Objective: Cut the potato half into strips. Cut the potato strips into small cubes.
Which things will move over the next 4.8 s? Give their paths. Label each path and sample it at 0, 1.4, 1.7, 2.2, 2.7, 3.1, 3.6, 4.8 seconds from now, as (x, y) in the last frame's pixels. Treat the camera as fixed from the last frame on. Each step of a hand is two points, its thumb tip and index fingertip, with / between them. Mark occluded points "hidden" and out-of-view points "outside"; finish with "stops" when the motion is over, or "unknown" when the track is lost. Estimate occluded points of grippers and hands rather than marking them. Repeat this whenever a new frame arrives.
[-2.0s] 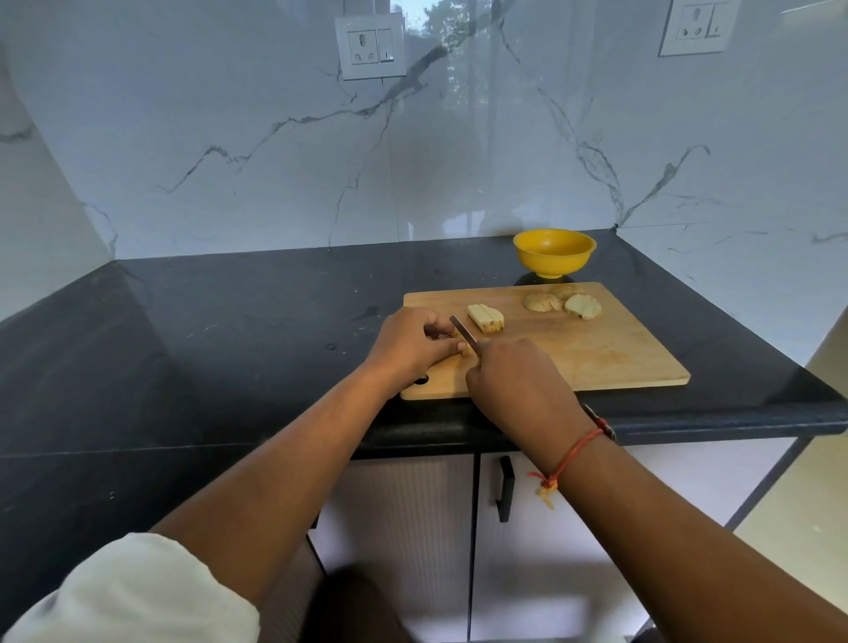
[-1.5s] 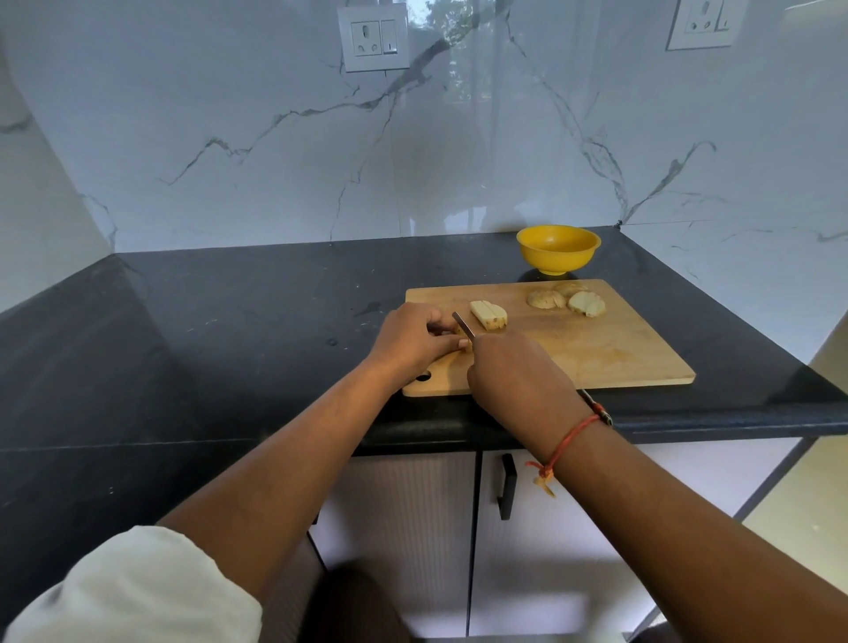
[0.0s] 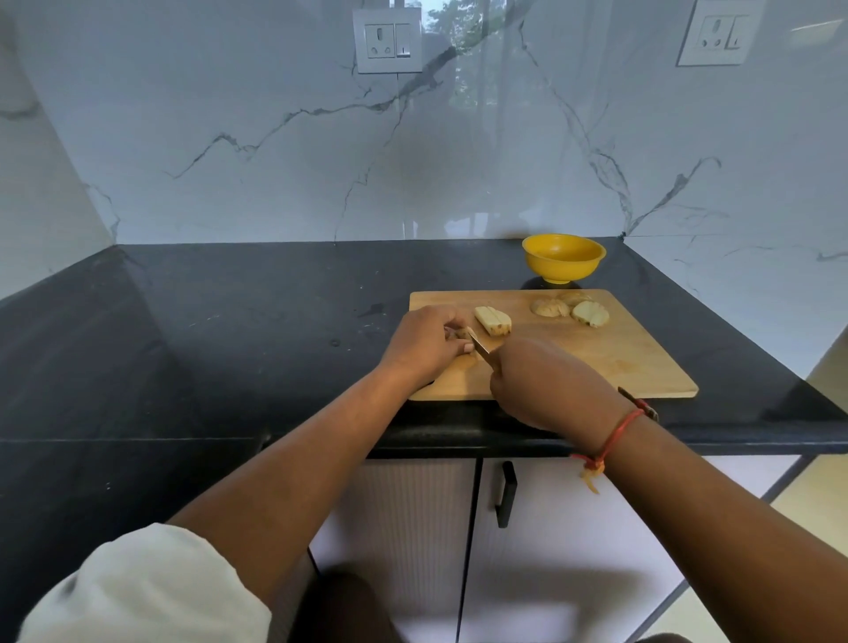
yellow-handled knife: (486, 355) (575, 290) (629, 293) (626, 295) (629, 298) (627, 298) (617, 305) (625, 298)
small potato piece: (462, 334) (481, 323) (503, 317) (555, 310) (566, 311) hidden hidden hidden
bunch of potato strips: (493, 320) (501, 317) (526, 314) (575, 306) (584, 309) (601, 314) stops
left hand: (469, 344)/(468, 326) (500, 336)/(491, 318) (530, 330)/(520, 308) (571, 320)/(547, 302) (597, 321)/(571, 307) (613, 331)/(605, 313) (573, 330)/(569, 311) (525, 305)/(535, 303)
right hand: (499, 372)/(496, 372) (574, 304)/(565, 312) (627, 304)/(620, 320) (626, 306)/(616, 316) (625, 311)/(624, 315) (624, 312)/(627, 318) (616, 320)/(616, 316) (623, 309)/(621, 310)

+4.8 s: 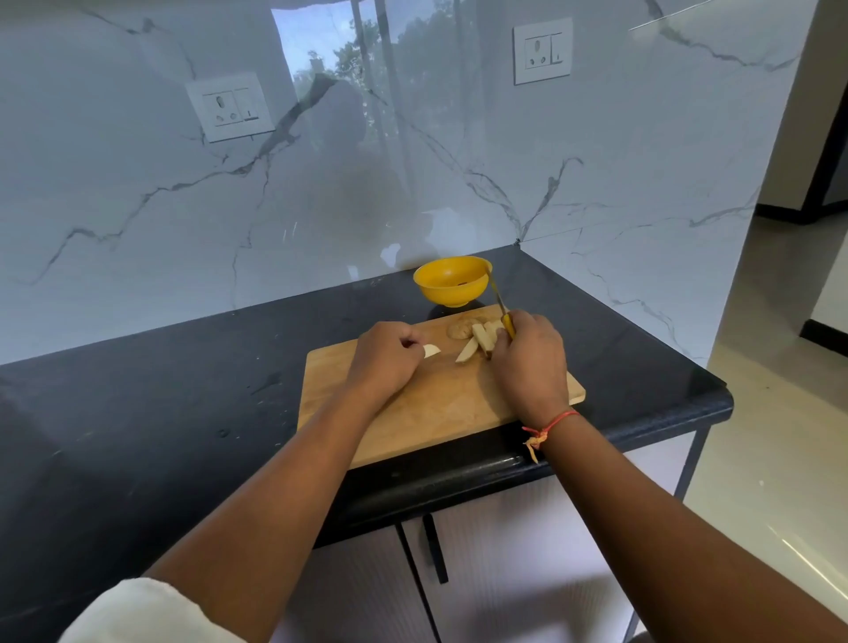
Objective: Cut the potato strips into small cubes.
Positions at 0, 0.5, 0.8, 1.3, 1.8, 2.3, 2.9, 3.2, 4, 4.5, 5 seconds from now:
yellow-handled knife: (505, 316) (436, 355) (430, 362) (416, 369) (408, 374) (417, 379) (408, 376) (402, 371) (401, 377) (395, 372) (402, 368)
potato strip: (429, 350) (386, 371) (366, 374) (354, 375) (351, 379) (357, 378) (345, 377) (340, 380) (334, 380) stops
left hand: (415, 343)/(426, 338) (411, 360)/(408, 360) (391, 362)/(392, 358) (385, 361)/(386, 354) (386, 360)/(389, 353) (387, 360)/(388, 358) (380, 364)/(375, 349) (380, 363)/(376, 351) (374, 366)/(373, 354) stops
right hand: (505, 327)/(506, 327) (442, 359)/(450, 371) (433, 366)/(437, 369) (420, 369)/(422, 374) (415, 374)/(416, 381) (431, 384)/(424, 378) (411, 373)/(414, 379) (404, 371)/(411, 378) (407, 376)/(404, 378) (395, 372)/(400, 378) (417, 375)/(406, 368)

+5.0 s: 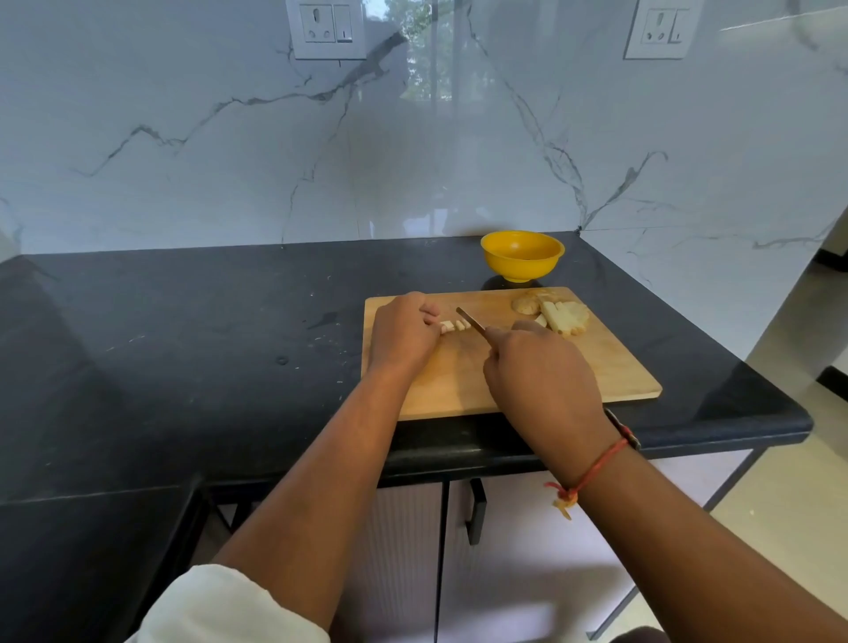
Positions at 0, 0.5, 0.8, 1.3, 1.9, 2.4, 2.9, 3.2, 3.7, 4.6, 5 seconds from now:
yellow-handled knife: (481, 330) (458, 333) (462, 341) (462, 339) (461, 344) (502, 313) (510, 317) (509, 319) (575, 299) (520, 321) (511, 326)
potato strip: (541, 321) (541, 321) (541, 321) (541, 321) (541, 321) (541, 321) (541, 321) (541, 321) (541, 321) (476, 322) (477, 320)
left hand: (438, 320)/(438, 312) (435, 322)/(437, 315) (438, 321)/(435, 315) (430, 317)/(435, 313) (428, 317)/(429, 314) (439, 313)/(444, 299) (456, 323)/(469, 320) (416, 315)/(427, 309) (528, 319)/(531, 301) (466, 316)/(477, 309) (470, 318)/(478, 309)
right hand: (498, 339)/(483, 330) (465, 334)/(459, 342) (472, 351)/(465, 351) (470, 339)/(462, 341) (474, 346)/(460, 342) (503, 318)/(497, 314) (514, 320)/(511, 325) (513, 320)/(510, 330) (585, 317)/(573, 326) (528, 328)/(525, 340) (520, 333)/(517, 344)

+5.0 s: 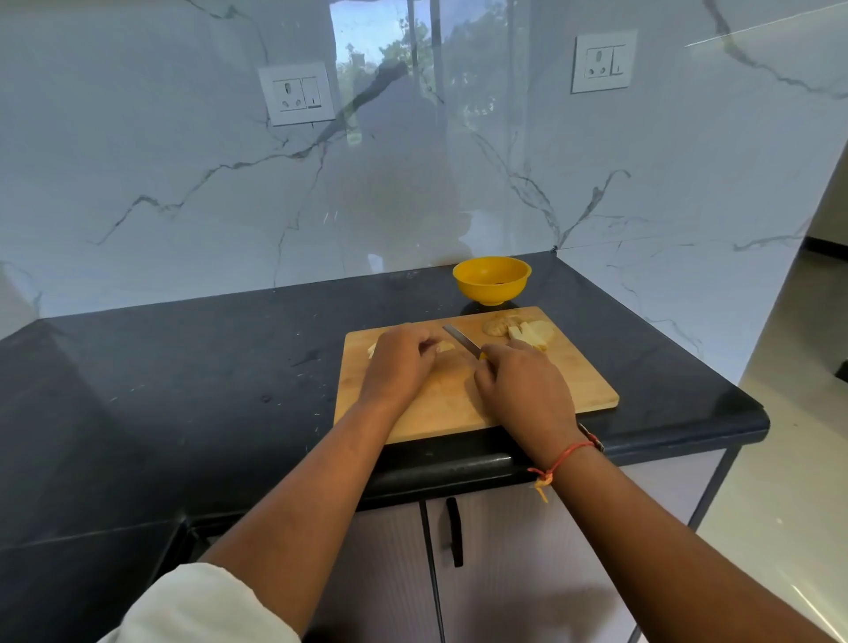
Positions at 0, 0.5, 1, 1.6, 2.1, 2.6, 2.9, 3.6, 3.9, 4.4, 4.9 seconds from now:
yellow-handled knife: (472, 349) (459, 358) (449, 354) (460, 356) (452, 355) (446, 355) (452, 365) (445, 355) (441, 356) (452, 368) (447, 356)
left hand: (437, 344)/(445, 335) (433, 347)/(438, 342) (434, 349)/(438, 346) (431, 345)/(433, 339) (430, 347)/(433, 341) (432, 349)/(435, 344) (431, 347)/(433, 341) (427, 347)/(430, 345) stops
right hand: (479, 355)/(480, 366) (464, 358)/(463, 369) (459, 355)/(456, 365) (468, 356)/(464, 358) (460, 355)/(455, 357) (447, 349)/(445, 354) (462, 367)/(456, 366) (453, 358)/(445, 354) (444, 352)/(440, 358) (458, 365)/(449, 363) (457, 358)/(447, 351)

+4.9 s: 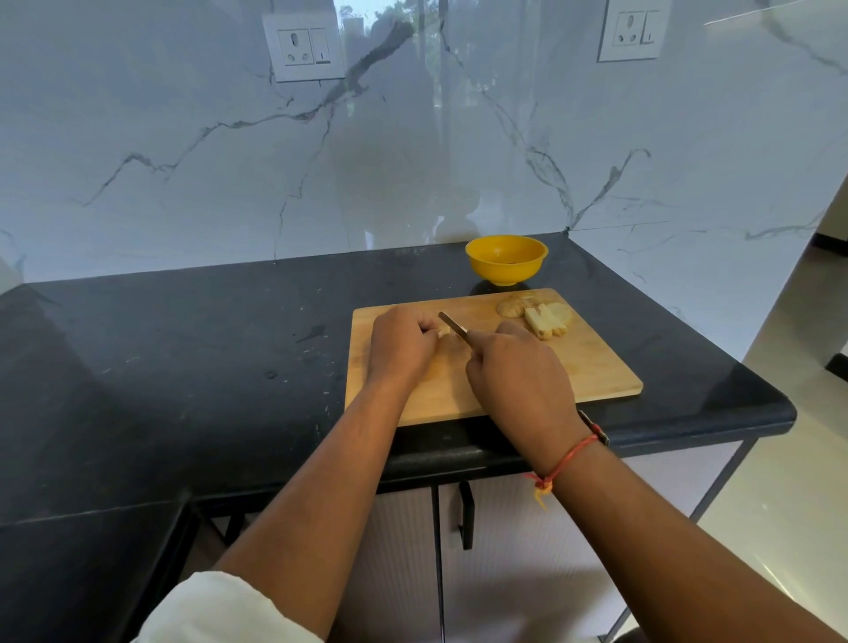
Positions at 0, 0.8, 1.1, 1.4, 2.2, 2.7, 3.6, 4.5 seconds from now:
yellow-handled knife: (465, 337) (454, 338) (471, 338) (459, 336) (451, 346) (454, 346) (500, 324) (503, 313)
left hand: (436, 325)/(441, 330) (435, 326)/(438, 342) (440, 324)/(439, 340) (434, 324)/(437, 329) (426, 321)/(433, 335) (418, 320)/(424, 318) (447, 316)/(451, 311) (427, 317)/(432, 321)
right hand: (476, 339)/(464, 331) (463, 339)/(456, 341) (485, 341)/(471, 337) (470, 340)/(460, 333) (455, 346)/(452, 353) (474, 348)/(456, 335) (509, 325)/(506, 323) (508, 319)/(508, 309)

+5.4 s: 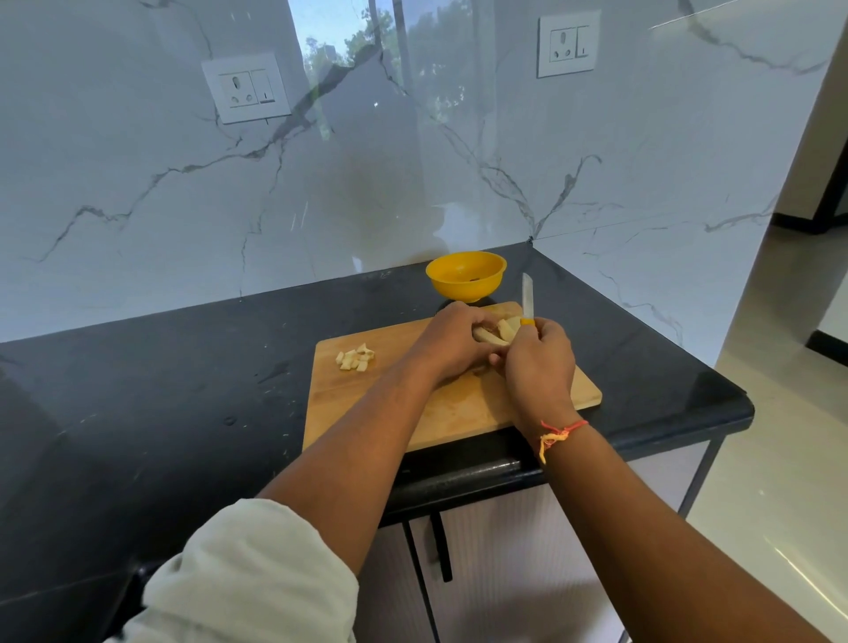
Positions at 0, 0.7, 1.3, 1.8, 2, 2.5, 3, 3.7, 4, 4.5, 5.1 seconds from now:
yellow-handled knife: (527, 313) (527, 311) (485, 308) (471, 313) (474, 313) (490, 308) (467, 313) (459, 323) (458, 325) (450, 355) (441, 361)
bunch of potato strips: (492, 335) (482, 323) (459, 336) (455, 350) (453, 348) hidden hidden hidden hidden hidden hidden
potato strip: hidden hidden hidden hidden hidden (427, 335) (440, 344) (377, 357) (437, 359) (425, 356) (422, 357)
potato strip: hidden hidden hidden hidden hidden (472, 341) (454, 338) (366, 363) (347, 378) stops
left hand: (499, 348)/(498, 329) (480, 329)/(476, 327) (466, 357)/(462, 346) (456, 356)/(463, 341) (453, 351)/(461, 338) (432, 336)/(436, 333) (453, 356)/(443, 345) (382, 360)/(375, 346) (442, 360)/(435, 370) (417, 353)/(425, 359) (412, 353)/(425, 357)
right hand: (531, 327)/(523, 319) (528, 327)/(523, 316) (453, 336)/(472, 335) (457, 336)/(457, 350) (457, 334)/(461, 355) (474, 324)/(466, 343) (453, 338)/(456, 347) (454, 340)/(459, 353) (468, 333)/(460, 339) (454, 356)/(457, 367) (453, 364)/(447, 370)

